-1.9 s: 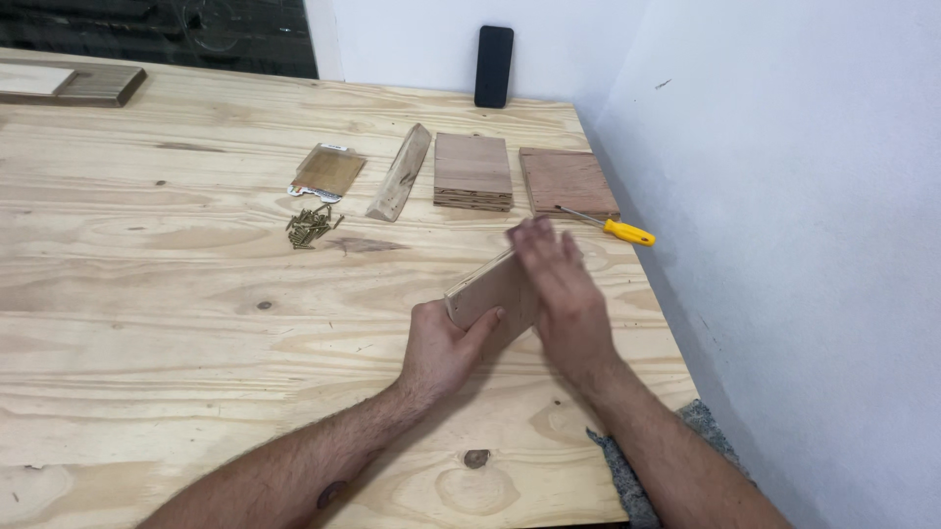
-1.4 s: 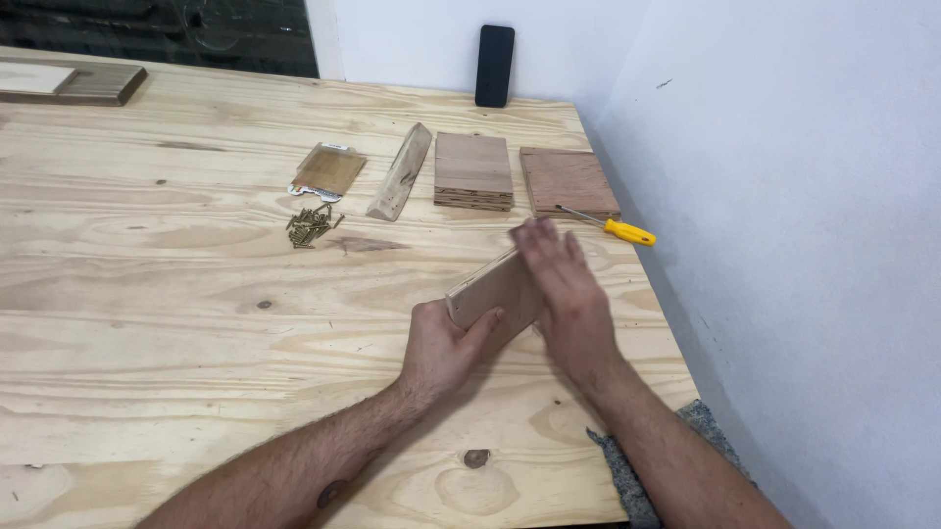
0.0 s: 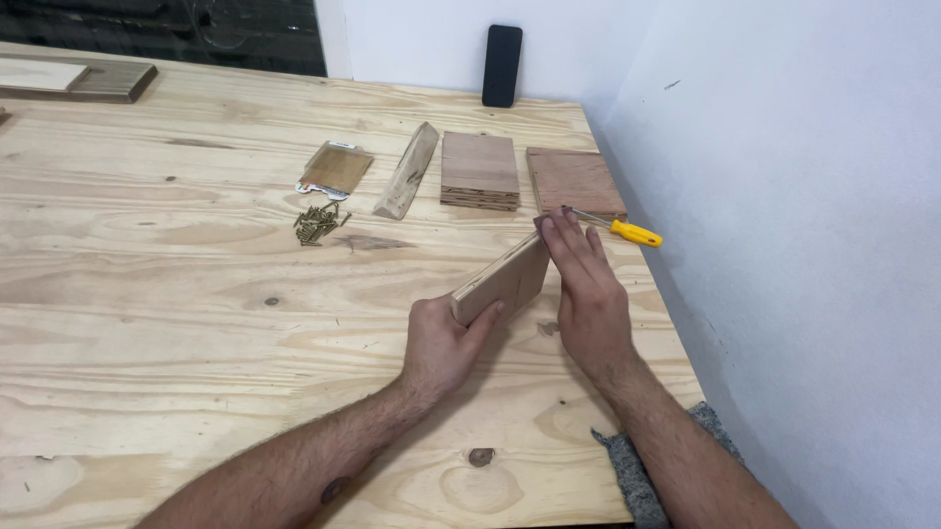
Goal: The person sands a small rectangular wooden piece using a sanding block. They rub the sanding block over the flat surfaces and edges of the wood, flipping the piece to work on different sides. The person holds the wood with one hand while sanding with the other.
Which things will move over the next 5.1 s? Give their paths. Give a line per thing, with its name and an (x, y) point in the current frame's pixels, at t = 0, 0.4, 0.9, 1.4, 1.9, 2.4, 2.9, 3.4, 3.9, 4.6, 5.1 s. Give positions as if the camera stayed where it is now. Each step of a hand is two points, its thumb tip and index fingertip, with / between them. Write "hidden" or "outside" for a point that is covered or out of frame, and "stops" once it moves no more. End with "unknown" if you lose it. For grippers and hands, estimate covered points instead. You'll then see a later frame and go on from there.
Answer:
small plywood panel with drilled holes: (503, 285) (470, 260) (463, 256) (468, 257) (478, 267) (499, 283) (503, 290) (501, 294) (501, 297) (507, 283) (508, 283)
maroon sanding block: (556, 229) (518, 252) (532, 246) (542, 240) (546, 237) (557, 230) (558, 228) (561, 226) (562, 226) (458, 292) (455, 295)
left hand: (485, 310)/(485, 303) (468, 273)/(482, 247) (468, 270)/(478, 245) (467, 272)/(479, 246) (476, 281)/(488, 254) (499, 300)/(498, 293) (498, 296)/(494, 307) (498, 293)/(493, 305) (500, 300)/(493, 311) (491, 306)/(485, 319) (490, 316)/(489, 312)
right hand: (562, 262)/(541, 221) (540, 283)/(497, 254) (545, 276)/(512, 240) (557, 270)/(528, 236) (557, 269)/(532, 234) (563, 263)/(543, 224) (562, 259)/(545, 219) (564, 257)/(548, 218) (567, 255)/(549, 214) (466, 342)/(433, 317) (465, 340)/(428, 319)

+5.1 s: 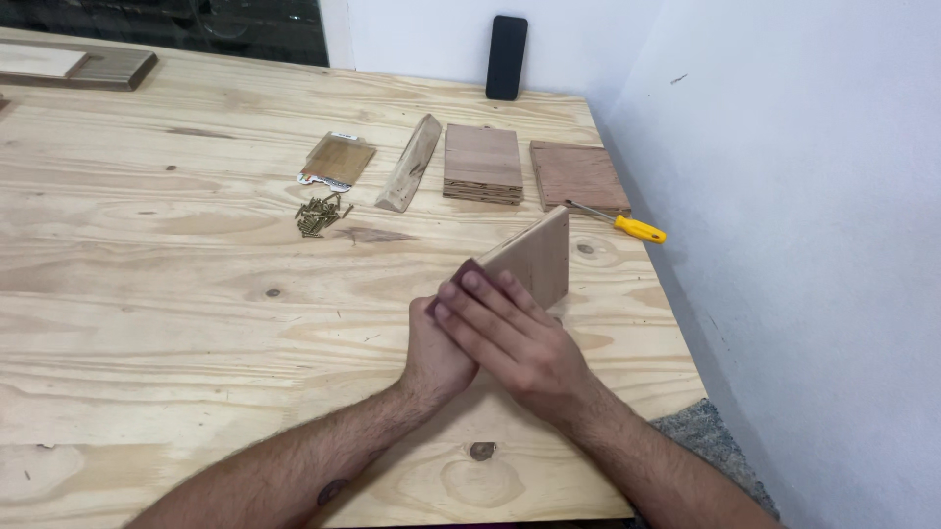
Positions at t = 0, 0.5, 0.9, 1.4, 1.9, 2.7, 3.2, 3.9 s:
small plywood panel with drilled holes: (512, 279) (520, 288) (512, 275) (512, 273) (510, 270) (459, 240) (461, 240) (469, 238)
maroon sanding block: (459, 291) (441, 323) (475, 285) (474, 287) (478, 286) (552, 230) (542, 243) (453, 324)
left hand: (493, 313)/(492, 308) (497, 315)/(486, 337) (496, 309)/(490, 320) (496, 316)/(492, 317) (477, 294)/(491, 270) (466, 261)/(482, 237) (463, 262)/(481, 238) (470, 270)/(486, 249)
right hand: (469, 337)/(432, 315) (457, 367)/(419, 349) (485, 324)/(450, 303) (479, 328)/(445, 312) (490, 332)/(453, 315) (563, 264)/(534, 235) (549, 274)/(521, 248) (464, 358)/(433, 349)

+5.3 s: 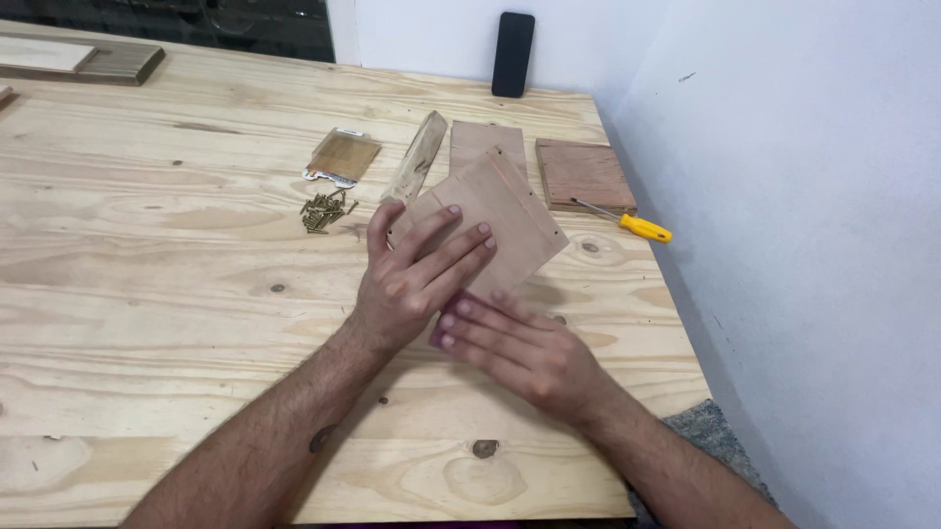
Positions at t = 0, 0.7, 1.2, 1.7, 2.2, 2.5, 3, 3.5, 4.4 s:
small plywood panel with drilled holes: (479, 235) (478, 243) (487, 251) (504, 278) (518, 283) (519, 286) (513, 283) (514, 281) (486, 261)
maroon sanding block: (456, 320) (573, 233) (583, 235) (562, 233) (560, 231) (531, 247) (572, 220) (573, 221) (549, 235)
left hand: (478, 274)/(495, 246) (483, 263)/(503, 242) (485, 273)/(503, 243) (492, 293)/(505, 264) (505, 302)/(509, 289) (506, 311)/(504, 307) (502, 304)/(497, 301) (499, 305)/(497, 296) (484, 273)/(497, 246)
right hand: (465, 360)/(435, 343) (577, 259)/(559, 226) (583, 270)/(580, 220) (563, 265)/(552, 222) (558, 270)/(548, 225) (538, 289)/(516, 252) (571, 256)/(558, 217) (578, 257)/(559, 216) (556, 271)/(533, 236)

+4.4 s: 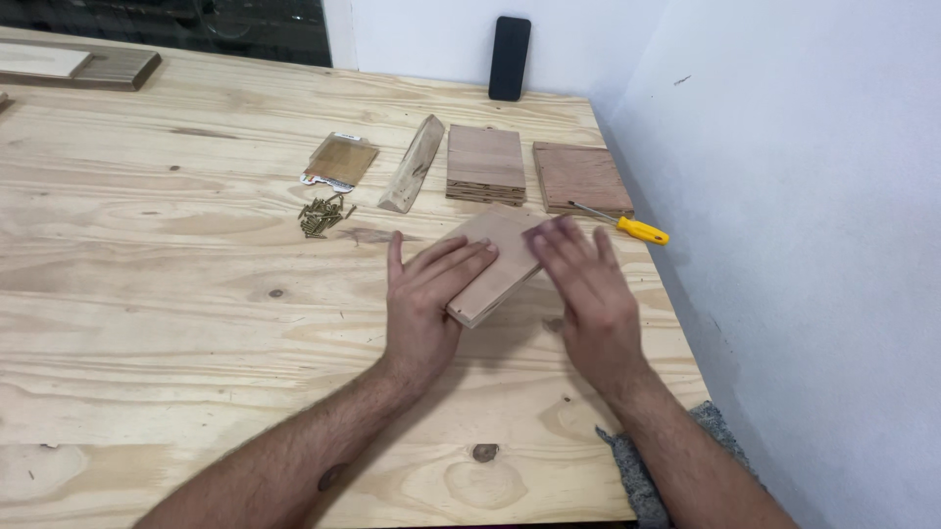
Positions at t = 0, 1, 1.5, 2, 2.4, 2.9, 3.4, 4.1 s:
small plywood panel with drilled holes: (485, 264) (461, 272) (497, 316) (507, 326) stops
maroon sanding block: (548, 238) (505, 298) (503, 282) (481, 309) (505, 289) (501, 299) (499, 301) (526, 283)
left hand: (483, 276)/(496, 249) (397, 245)/(413, 237) (481, 329)/(468, 282) (460, 355)/(471, 280) (456, 347)/(468, 274) (451, 342)/(470, 284) (447, 332)/(467, 292) (447, 331)/(470, 274)
right hand: (555, 274)/(532, 239) (509, 320)/(482, 292) (495, 313)/(483, 279) (481, 346)/(463, 317) (496, 324)/(483, 293) (502, 325)/(482, 302) (506, 330)/(477, 303) (524, 305)/(507, 284)

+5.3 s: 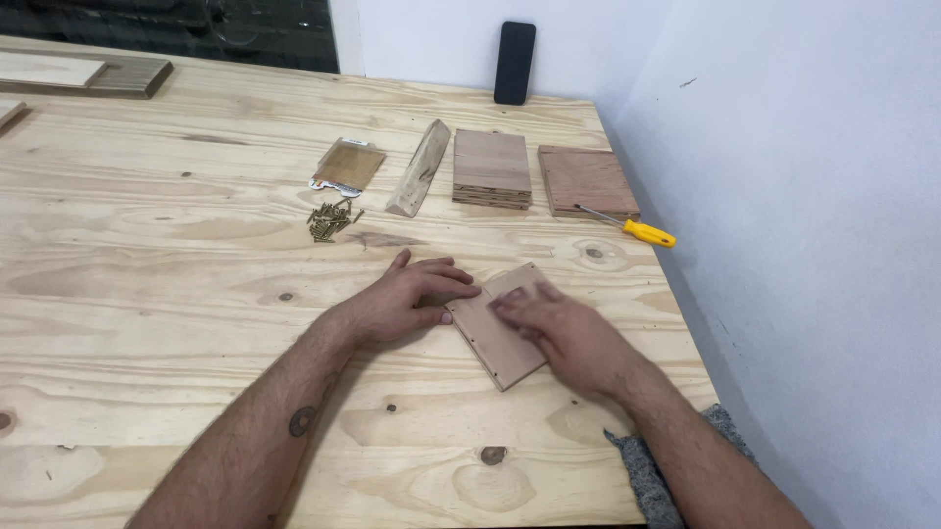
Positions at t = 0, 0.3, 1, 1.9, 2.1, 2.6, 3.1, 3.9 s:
small plywood panel with drilled holes: (515, 323) (517, 323) (510, 300) (505, 290) stops
maroon sanding block: (510, 307) (485, 345) (523, 296) (471, 313) (519, 280) (523, 281) (470, 315) (520, 301)
left hand: (452, 320)/(477, 294) (454, 318)/(478, 294) (499, 367)/(477, 275) (441, 287)/(467, 267) (438, 285)/(466, 266) (436, 283)/(468, 267) (437, 281)/(468, 268) (450, 288)/(466, 269)
right hand: (518, 328)/(492, 308) (492, 366)/(462, 352) (524, 323)/(500, 301) (474, 341)/(449, 318) (519, 301)/(501, 279) (518, 305)/(502, 283) (478, 344)/(452, 321) (522, 328)/(499, 305)

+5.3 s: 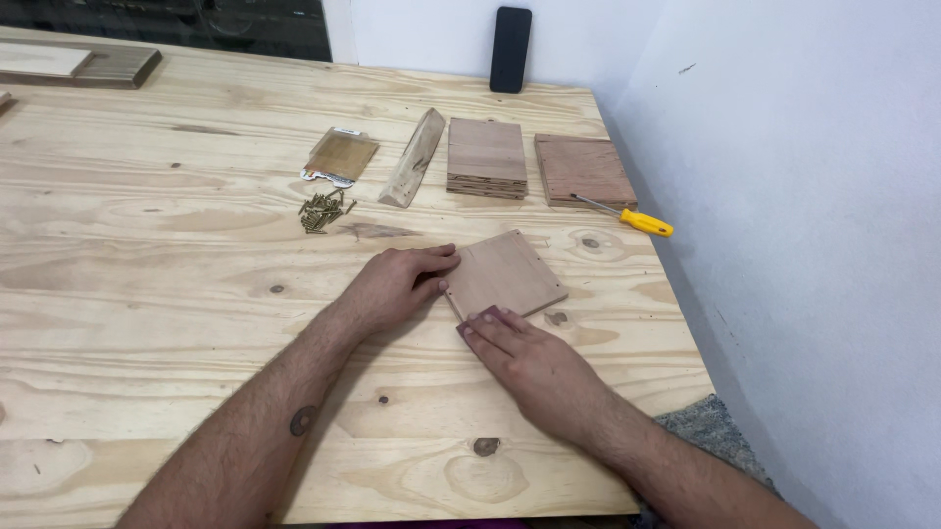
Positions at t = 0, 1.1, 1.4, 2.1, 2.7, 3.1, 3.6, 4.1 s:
maroon sanding block: (481, 325) (550, 288) (464, 338) (551, 278) (489, 302) (531, 272) (506, 286) (493, 307)
right hand: (515, 366)/(463, 329) (555, 321)/(544, 290) (475, 375)/(454, 343) (548, 306)/(543, 279) (488, 337)/(473, 309) (531, 300)/(521, 275) (508, 317)/(492, 287) (498, 337)/(480, 312)

